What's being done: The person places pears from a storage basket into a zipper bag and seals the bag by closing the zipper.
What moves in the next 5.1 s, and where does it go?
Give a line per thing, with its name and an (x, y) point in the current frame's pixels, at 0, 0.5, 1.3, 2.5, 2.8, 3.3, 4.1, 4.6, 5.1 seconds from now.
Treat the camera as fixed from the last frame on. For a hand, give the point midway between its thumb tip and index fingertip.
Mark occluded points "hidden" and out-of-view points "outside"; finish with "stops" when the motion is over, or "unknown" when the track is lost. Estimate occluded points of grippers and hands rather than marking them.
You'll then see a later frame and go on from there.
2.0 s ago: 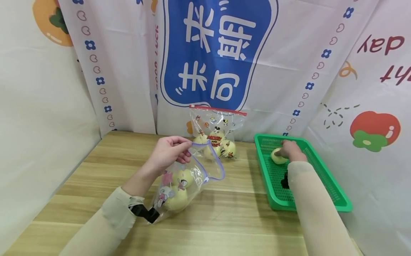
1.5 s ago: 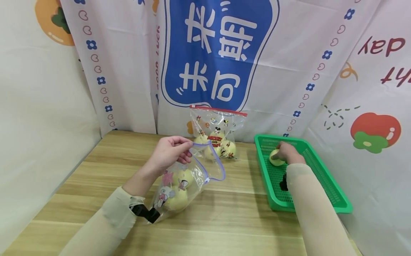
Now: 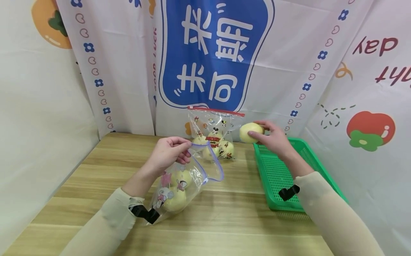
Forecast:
pale yellow pear: (251, 133) (215, 151) (192, 178) (188, 181) hidden hidden hidden hidden hidden
clear cartoon-print bag with purple zipper: (182, 182) (181, 183) (182, 181) (180, 183) (187, 181) (202, 180) (204, 177) (212, 161) (215, 158)
left hand: (186, 145) (186, 144) (182, 145) (180, 147) (182, 149) (190, 144) (188, 141) (177, 134) (175, 137)
right hand: (245, 127) (210, 147) (198, 163) (204, 180) (215, 172) (229, 160) (232, 158) (246, 142) (249, 139)

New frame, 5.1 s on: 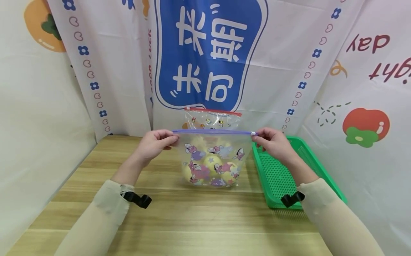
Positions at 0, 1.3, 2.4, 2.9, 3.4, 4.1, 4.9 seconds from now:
left hand: (172, 138) (227, 136) (242, 140) (231, 140) (215, 138) (189, 137) (173, 136)

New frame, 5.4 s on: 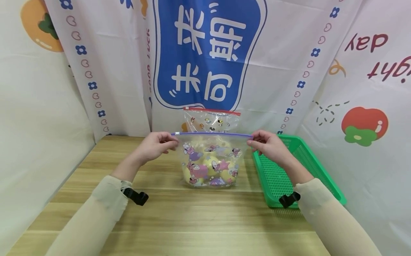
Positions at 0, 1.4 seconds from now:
left hand: (172, 143) (177, 128)
right hand: (242, 142) (235, 134)

